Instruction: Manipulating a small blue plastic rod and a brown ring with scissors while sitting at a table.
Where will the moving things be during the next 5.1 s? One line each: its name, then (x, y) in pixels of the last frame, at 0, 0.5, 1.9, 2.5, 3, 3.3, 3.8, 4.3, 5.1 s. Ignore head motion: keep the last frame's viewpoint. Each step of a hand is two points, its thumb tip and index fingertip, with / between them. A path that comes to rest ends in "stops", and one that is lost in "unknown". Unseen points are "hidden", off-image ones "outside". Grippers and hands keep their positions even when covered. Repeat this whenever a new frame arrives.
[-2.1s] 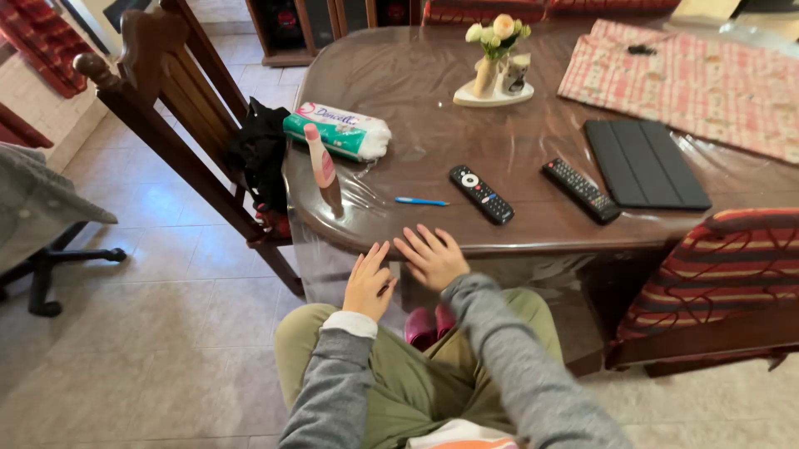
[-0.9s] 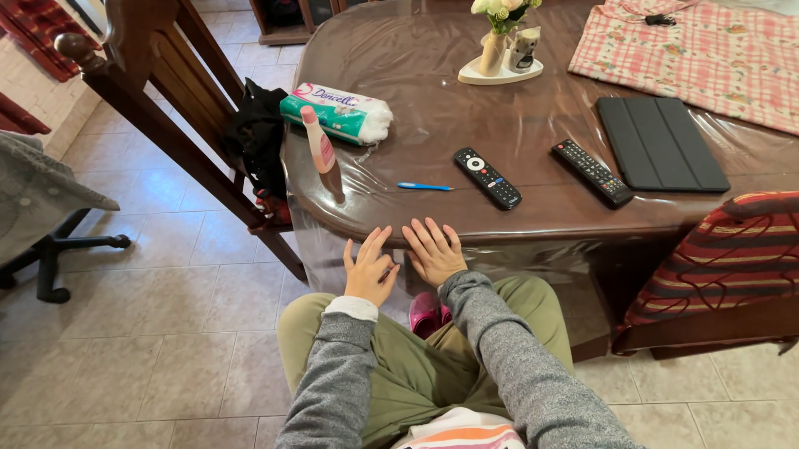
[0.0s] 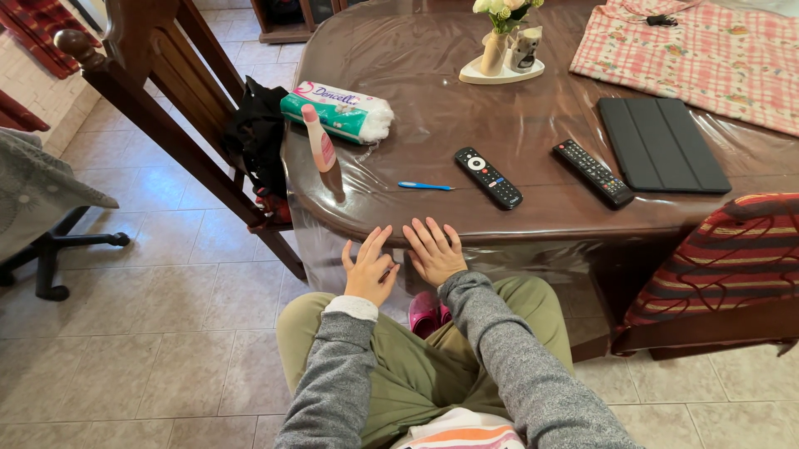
small scissors with brown handles: (386, 272) (386, 274) (385, 274) (385, 274) (385, 275) (386, 275) (386, 275) (386, 274) (402, 216)
left hand: (395, 270)/(388, 273) (395, 270)/(387, 274) (394, 270)/(386, 274) (394, 270)/(386, 274) (394, 270)/(386, 274) (394, 271)/(386, 274) (393, 271)/(386, 275) (395, 272)/(388, 276) (405, 207)/(409, 210)
right hand: (411, 249)/(406, 226) (412, 250)/(406, 227) (411, 251)/(406, 228) (411, 250)/(405, 227) (411, 251)/(405, 228) (412, 251)/(405, 228) (411, 251)/(405, 228) (412, 251)/(406, 228) (483, 200)/(467, 245)

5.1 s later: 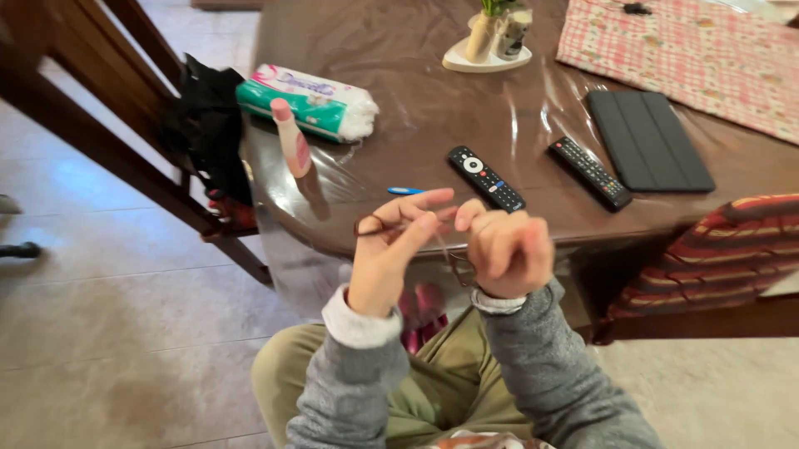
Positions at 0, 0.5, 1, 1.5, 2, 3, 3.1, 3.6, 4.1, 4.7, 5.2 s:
small scissors with brown handles: (422, 233) (333, 198) (370, 222) (375, 222) stops
left hand: (426, 222)/(429, 226) (418, 250)/(418, 247) (431, 265)/(427, 261) stops
right hand: (538, 226)/(504, 272) (534, 208)/(494, 262) (544, 230)/(498, 281) (524, 242)/(492, 286) (519, 242)/(498, 285) (495, 252)/(485, 286) (490, 252)/(482, 286) (478, 257)/(477, 284) (481, 249)/(479, 280) (479, 257)/(477, 283) (493, 248)/(488, 282)

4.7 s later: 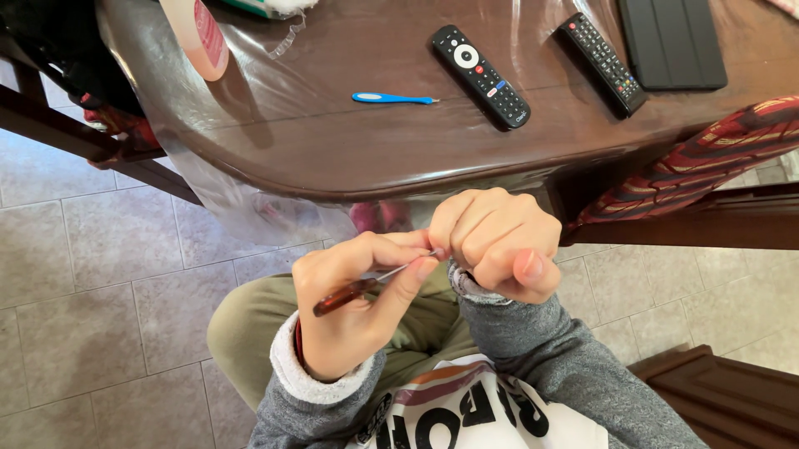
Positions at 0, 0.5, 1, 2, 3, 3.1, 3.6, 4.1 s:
small scissors with brown handles: (385, 276) (385, 277) (384, 272) (380, 286) (299, 59) (338, 84) stops
blue plastic cuticle tool: (393, 99) (393, 99) (393, 99) (393, 99) (379, 100) (380, 99) (386, 107) (406, 133)
left hand: (425, 261)/(414, 256) (429, 260)/(420, 255) (430, 257)/(423, 257) (417, 238)/(414, 234) (351, 131)/(329, 91) (352, 130)/(325, 84) (371, 131)/(344, 88) (408, 151)/(399, 108)
right hand: (523, 263)/(499, 278) (542, 245)/(513, 275) (566, 226)/(520, 272) (545, 211)/(507, 260) (401, 111)/(408, 105) (402, 112)/(408, 106) (408, 107)/(419, 102) (420, 139)/(432, 132)

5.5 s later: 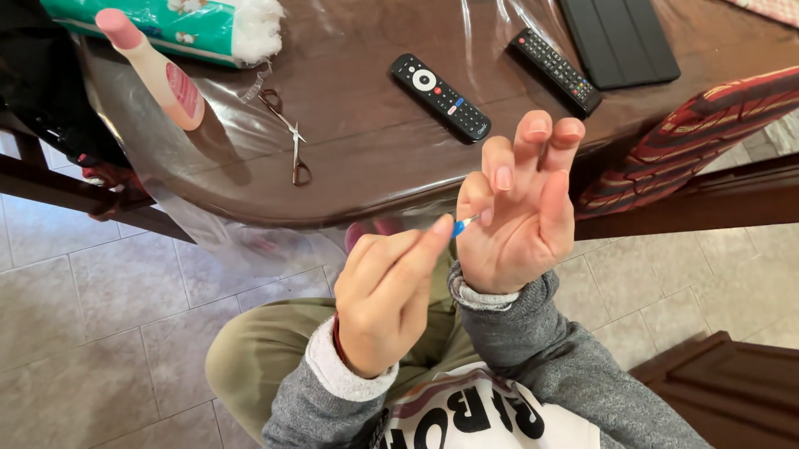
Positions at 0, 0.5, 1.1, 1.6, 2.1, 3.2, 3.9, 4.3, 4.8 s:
blue plastic cuticle tool: (458, 228) (443, 233) (446, 233) (440, 237) (427, 239) (412, 244) (338, 215) (358, 211) (361, 209)
left hand: (426, 256)/(442, 222) (428, 251)/(432, 226) (425, 253)/(432, 226) (416, 254)/(426, 229) (398, 264)/(413, 233) (391, 264)/(401, 238) (331, 226)/(328, 211) (352, 241)/(357, 212) (355, 242)/(361, 214)
right hand: (565, 177)/(561, 154) (504, 189)/(554, 152) (486, 195)/(540, 185) (483, 197)/(536, 192) (473, 204)/(522, 195) (476, 198)/(518, 195) (386, 273)/(414, 270) (381, 263)/(404, 261) (380, 260)/(403, 258)

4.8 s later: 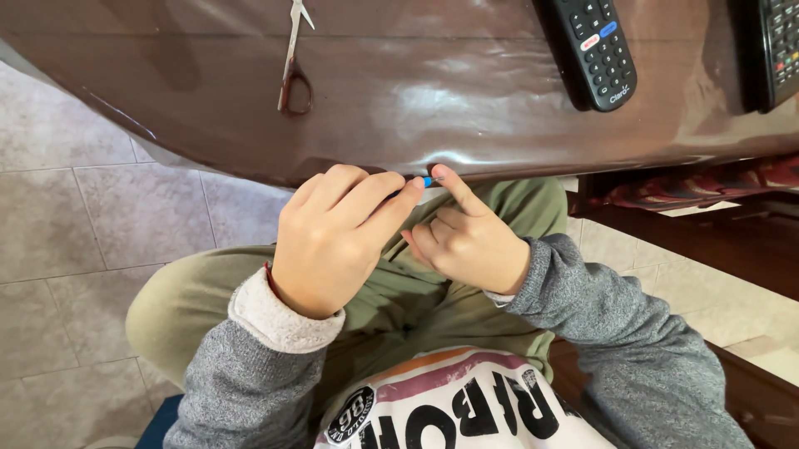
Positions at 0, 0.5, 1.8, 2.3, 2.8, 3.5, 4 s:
blue plastic cuticle tool: (422, 183) (425, 187) (425, 185) (428, 186) (430, 180) (439, 263) (329, 214)
left hand: (395, 219)/(414, 183) (399, 223)/(417, 187) (394, 221)/(416, 179) (395, 221)/(419, 183) (390, 218)/(416, 183) (396, 285)/(422, 260) (345, 230)/(341, 199)
right hand: (412, 229)/(443, 236) (413, 235)/(444, 240) (414, 227)/(441, 237) (416, 228)/(439, 233) (429, 239)/(450, 246) (461, 230)/(469, 227) (513, 278)/(545, 245)

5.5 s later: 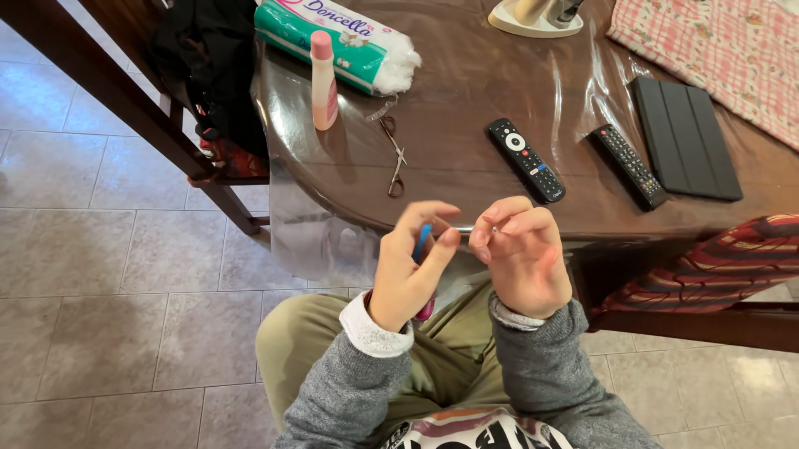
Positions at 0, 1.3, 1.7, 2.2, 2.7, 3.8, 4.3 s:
small scissors with brown handles: (398, 157) (398, 157) (398, 157) (398, 157) (398, 157) (419, 177) (432, 145)
blue plastic cuticle tool: (422, 239) (450, 229) (481, 260) (481, 252) (342, 170) (405, 179) (390, 184)
left hand: (452, 233)/(453, 214) (455, 236)/(464, 207) (469, 268)/(473, 248) (470, 262)/(474, 237) (348, 185)/(341, 151) (412, 202)/(417, 178) (398, 191)/(396, 163)
right hand: (557, 252)/(513, 231) (525, 222)/(554, 213) (541, 212)/(561, 220) (531, 218)/(547, 233) (396, 179)/(409, 143) (431, 192)/(430, 176) (442, 154)/(446, 138)

